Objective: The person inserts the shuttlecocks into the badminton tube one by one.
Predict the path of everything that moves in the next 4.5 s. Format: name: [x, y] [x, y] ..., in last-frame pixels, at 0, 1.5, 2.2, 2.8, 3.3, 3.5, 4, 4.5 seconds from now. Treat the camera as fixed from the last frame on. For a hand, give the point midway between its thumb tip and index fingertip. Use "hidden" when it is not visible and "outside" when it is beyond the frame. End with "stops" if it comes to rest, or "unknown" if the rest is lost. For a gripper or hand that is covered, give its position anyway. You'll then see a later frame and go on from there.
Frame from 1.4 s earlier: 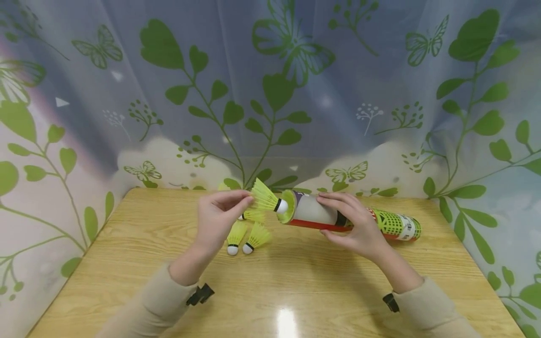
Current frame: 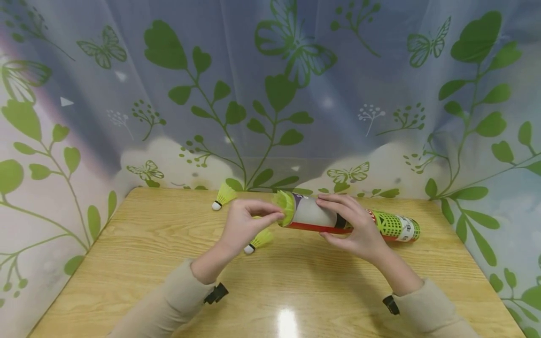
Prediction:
yellow shuttlecock: [236, 238] [236, 238] [236, 238] [236, 238] [236, 238] [236, 238] [236, 235] [232, 221]
left hand: [284, 211] [276, 212] [240, 208] [230, 213] [233, 219] [235, 222] [230, 223] [224, 215]

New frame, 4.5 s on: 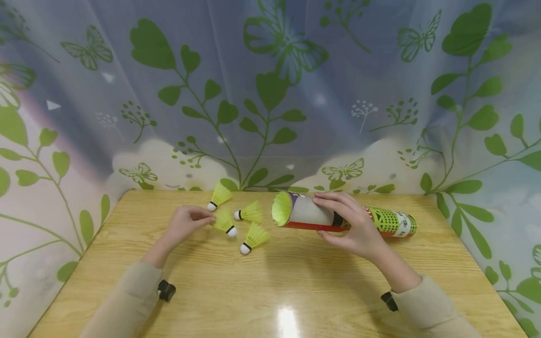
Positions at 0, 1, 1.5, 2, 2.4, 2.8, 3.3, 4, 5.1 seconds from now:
yellow shuttlecock: [224, 223] [224, 197] [233, 194] [250, 195] [266, 201] [272, 203] [275, 204] [274, 204] [277, 200]
left hand: [219, 216] [216, 198] [224, 195] [241, 197] [256, 203] [271, 210] [276, 211] [284, 213] [285, 216]

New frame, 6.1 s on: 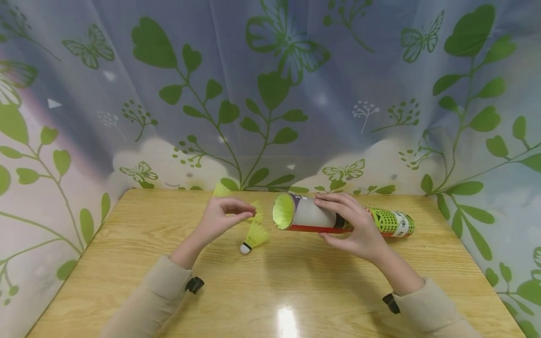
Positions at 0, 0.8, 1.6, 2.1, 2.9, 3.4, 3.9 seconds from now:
yellow shuttlecock: [254, 238] [254, 238] [248, 242] [243, 230] [234, 204] [244, 200] [261, 201]
left hand: [254, 210] [258, 218] [250, 225] [240, 219] [226, 199] [233, 194] [251, 196]

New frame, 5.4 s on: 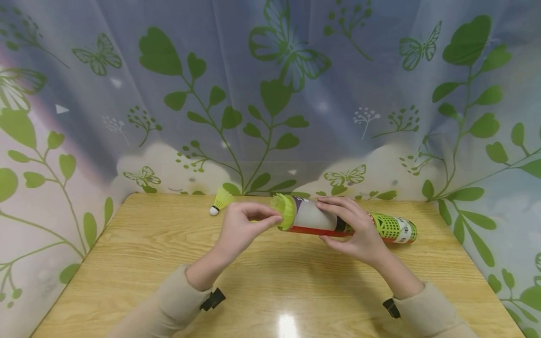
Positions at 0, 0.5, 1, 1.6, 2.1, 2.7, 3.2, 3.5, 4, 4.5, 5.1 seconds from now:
left hand: [280, 215] [288, 220] [291, 222] [292, 227] [280, 219] [252, 201] [239, 201] [246, 205] [257, 204] [260, 208] [253, 211]

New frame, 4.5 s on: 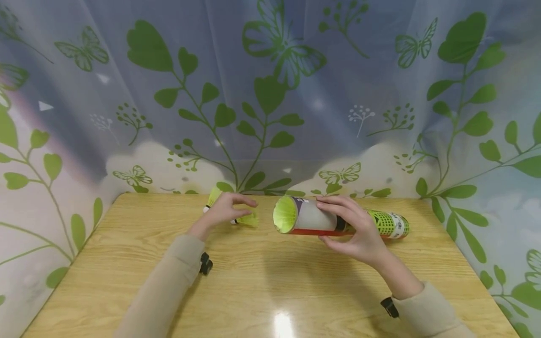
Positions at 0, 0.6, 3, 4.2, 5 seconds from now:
yellow shuttlecock: [247, 219] [237, 220] [275, 204] [281, 211] [280, 211]
left hand: [255, 207] [248, 211] [262, 191] [281, 210] [285, 213]

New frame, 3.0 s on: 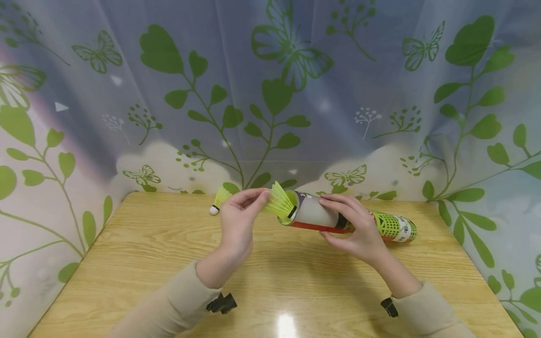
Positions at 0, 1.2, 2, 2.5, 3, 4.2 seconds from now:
yellow shuttlecock: [281, 203] [287, 210] [286, 211] [286, 213] stops
left hand: [269, 191] [287, 210] [291, 213] [291, 216] [267, 207] [228, 197]

